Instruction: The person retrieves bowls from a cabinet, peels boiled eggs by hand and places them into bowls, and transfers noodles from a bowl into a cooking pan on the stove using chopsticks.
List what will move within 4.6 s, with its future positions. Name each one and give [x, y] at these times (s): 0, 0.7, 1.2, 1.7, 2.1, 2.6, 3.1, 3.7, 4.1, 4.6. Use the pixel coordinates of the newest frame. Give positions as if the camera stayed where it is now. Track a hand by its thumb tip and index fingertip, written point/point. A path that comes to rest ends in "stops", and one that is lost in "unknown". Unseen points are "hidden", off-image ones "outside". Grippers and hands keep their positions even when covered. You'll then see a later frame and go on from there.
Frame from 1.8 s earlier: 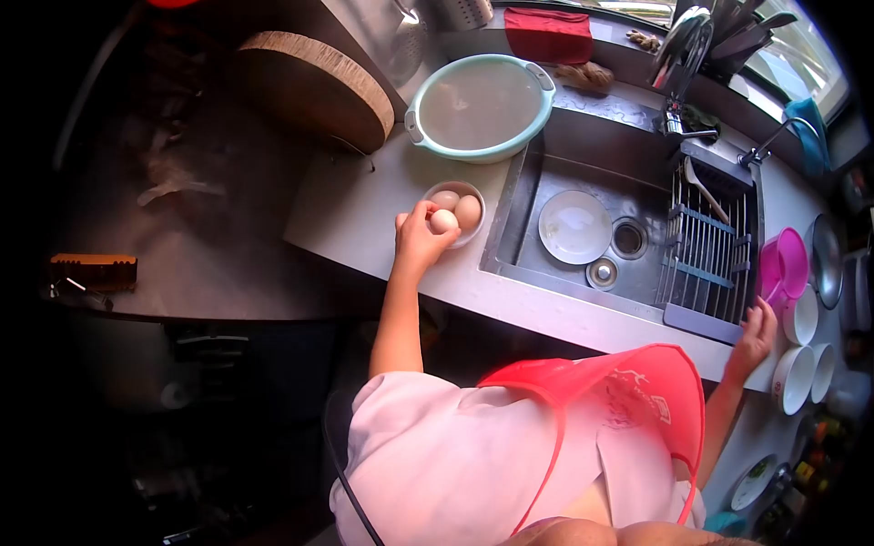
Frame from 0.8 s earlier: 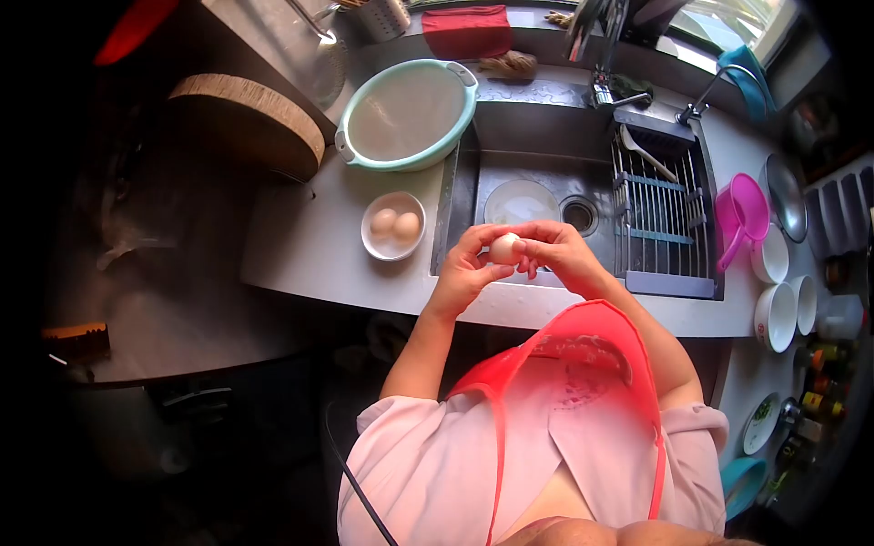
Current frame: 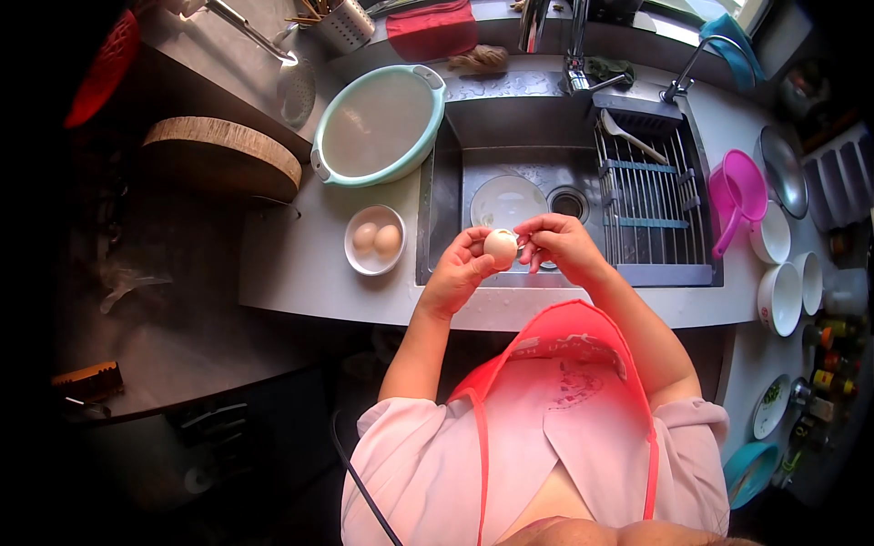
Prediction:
boiled egg: [500, 247] [526, 247] [525, 236] [529, 238] [532, 233] [529, 235] [524, 235] [533, 236] stops
left hand: [493, 257]/[495, 230] [516, 247]/[521, 229] [511, 233]/[521, 219] [519, 234]/[524, 220] [518, 229]/[529, 217] [536, 239]/[531, 222] [522, 236]/[524, 222] [537, 246]/[525, 220] [536, 243]/[529, 221] [536, 236]/[534, 219]
right hand: [535, 236]/[518, 233] [543, 246]/[530, 238] [547, 230]/[535, 227] [551, 241]/[533, 228] [550, 219]/[538, 222] [548, 224]/[537, 224] [554, 229]/[543, 227] [551, 240]/[538, 230] [552, 242]/[537, 230] [558, 228]/[543, 224]

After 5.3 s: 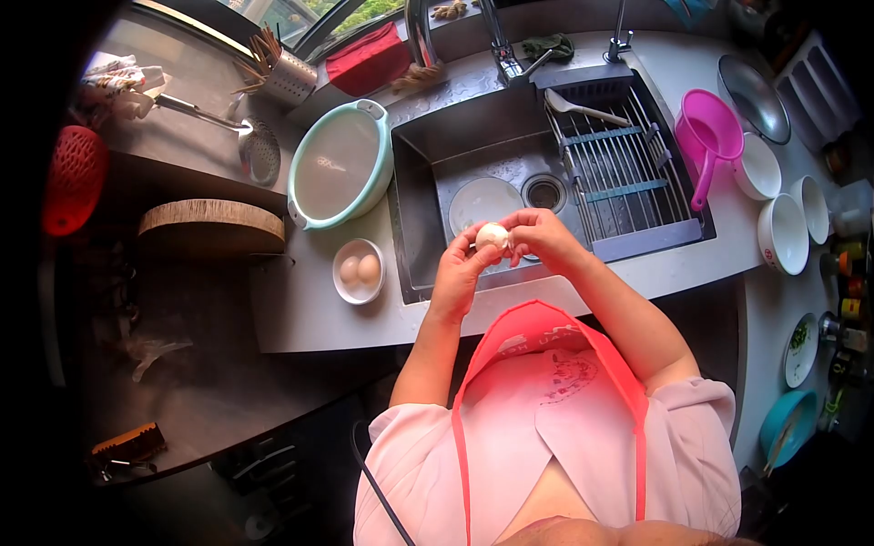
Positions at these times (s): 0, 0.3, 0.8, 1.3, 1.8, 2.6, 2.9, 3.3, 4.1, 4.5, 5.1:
boiled egg: [492, 239] [497, 242] [494, 237] [500, 236] [493, 234] [499, 238] [503, 234] [568, 230] [625, 237] [592, 236] [572, 237]
left hand: [496, 247]/[489, 225] [499, 245]/[495, 227] [486, 240]/[488, 222] [500, 242]/[493, 222] [474, 229]/[495, 224] [479, 235]/[500, 228] [484, 235]/[504, 228] [571, 242]/[575, 228] [631, 263]/[628, 226] [593, 254]/[594, 229] [574, 251]/[577, 232]
right hand: [514, 237]/[498, 232] [514, 241]/[501, 237] [515, 228]/[507, 228] [513, 236]/[505, 229] [513, 222]/[505, 222] [518, 226]/[505, 226] [526, 225]/[513, 224] [586, 230]/[577, 226] [651, 238]/[635, 231] [620, 234]/[602, 224] [600, 241]/[581, 227]

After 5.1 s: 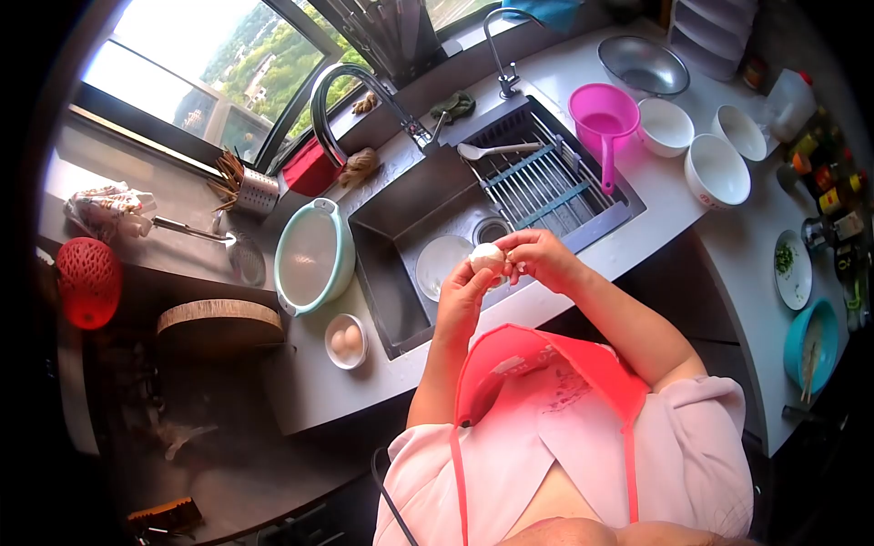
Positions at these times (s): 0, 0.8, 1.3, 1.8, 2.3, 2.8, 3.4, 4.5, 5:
boiled egg: [486, 259] [475, 263] [459, 273] [457, 268] [457, 266] [452, 263] [455, 264] [447, 272] [453, 274]
left hand: [486, 269]/[492, 254] [462, 268]/[478, 256] [474, 282]/[471, 262] [469, 279]/[458, 255] [464, 273]/[456, 254] [461, 271]/[456, 256] [456, 271]/[459, 256] [454, 282]/[446, 257] [461, 279]/[452, 258]
right hand: [511, 254]/[494, 249] [498, 250]/[491, 252] [484, 263]/[482, 263] [477, 262]/[470, 260] [470, 263]/[465, 261] [470, 260]/[462, 261] [475, 248]/[469, 253] [478, 259]/[472, 259] [464, 264]/[461, 270]

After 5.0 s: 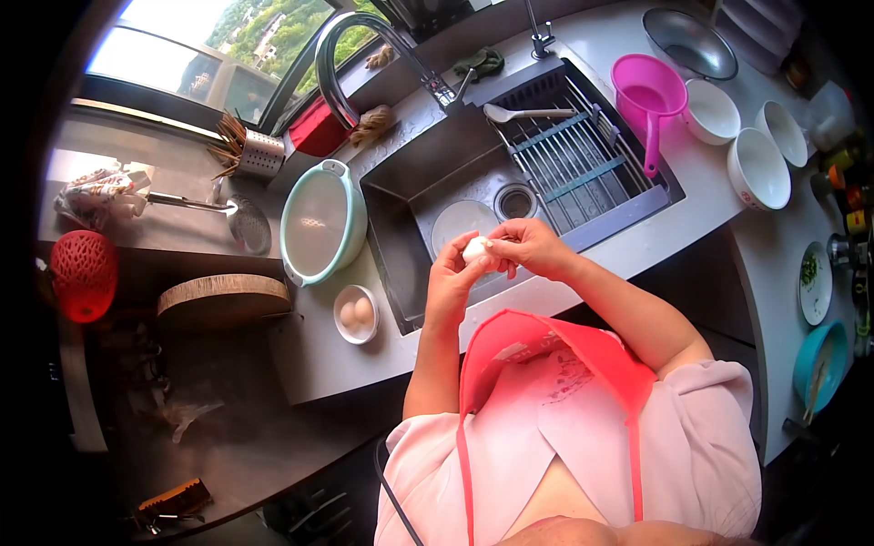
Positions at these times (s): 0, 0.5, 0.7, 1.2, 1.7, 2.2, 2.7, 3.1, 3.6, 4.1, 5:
boiled egg: [478, 253] [460, 256] [451, 261] [434, 282] [409, 341] [394, 478] [435, 461] [459, 452] [450, 451] [440, 444] [350, 476]
eggshell pieces: [504, 252] [491, 253] [474, 260] [457, 283] [455, 295] [378, 431] [408, 400] hidden hidden hidden hidden
left hand: [486, 260]/[476, 234] [464, 266]/[450, 238] [459, 274]/[445, 245] [434, 287]/[429, 268] [392, 345]/[414, 331] [388, 484]/[390, 471] [431, 469]/[431, 457] [452, 459]/[459, 448] [446, 458]/[452, 447] [434, 451]/[439, 439] [337, 479]/[347, 464]
right hand: [491, 243]/[486, 249] [486, 247]/[480, 248] [464, 255]/[461, 251] [449, 274]/[449, 271] [457, 285]/[449, 285] [368, 422]/[372, 423] [408, 403]/[405, 397] [457, 381]/[455, 378] [441, 380]/[436, 378] [432, 383]/[427, 380] [350, 367]/[343, 362]

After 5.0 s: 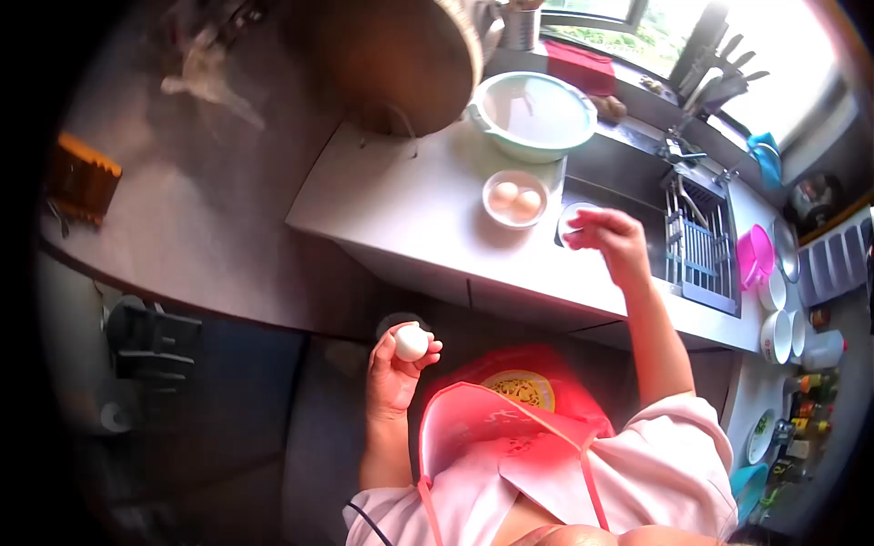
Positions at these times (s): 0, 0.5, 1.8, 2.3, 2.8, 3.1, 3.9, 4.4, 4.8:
boiled egg: [410, 343] [607, 230] [760, 338] [791, 384] [796, 391] [796, 380] [801, 363] [802, 348] [802, 362]
left hand: [387, 335]/[413, 324] [602, 217]/[604, 219] [755, 344]/[763, 328] [793, 389]/[793, 380] [797, 398]/[797, 388] [796, 384]/[798, 374] [801, 363]/[799, 360] [810, 343]/[800, 346] [815, 361]/[814, 341]
right hand: [590, 225]/[580, 215] [649, 188]/[633, 199] [765, 344]/[764, 330] [792, 388]/[790, 381] [797, 396]/[795, 390] [800, 384]/[796, 379] [808, 367]/[801, 364] [809, 345]/[800, 343] [817, 352]/[809, 346]

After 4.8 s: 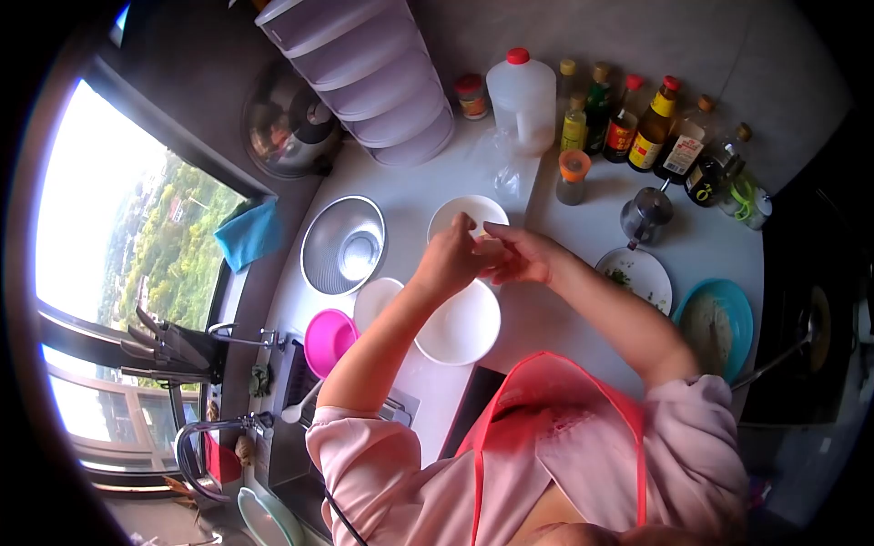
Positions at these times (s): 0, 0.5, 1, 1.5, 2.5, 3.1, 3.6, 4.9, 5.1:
boiled egg: [512, 241] [550, 218] [552, 160] [539, 145] [500, 177] hidden hidden hidden hidden
yellow egg yolk: [486, 260] [483, 239] [483, 239] [483, 239] [483, 239] [483, 239] [483, 239] hidden hidden
clear plastic bag: [507, 177] [507, 177] [512, 146] [544, 179] [502, 165] [470, 176] [439, 285] hidden hidden
left hand: [502, 249]/[467, 229] [484, 152]/[475, 156] [494, 158]/[501, 158] [517, 188]/[524, 186] [468, 168]/[479, 166] [344, 294]/[345, 274] [325, 510]/[316, 501] outside outside
right hand: [488, 225]/[475, 244] [547, 198]/[540, 207] [553, 139]/[536, 148] [528, 128]/[521, 139] [506, 141]/[499, 132] [479, 144]/[470, 127] [408, 372]/[399, 374] [326, 532]/[329, 532] [329, 536]/[331, 536]

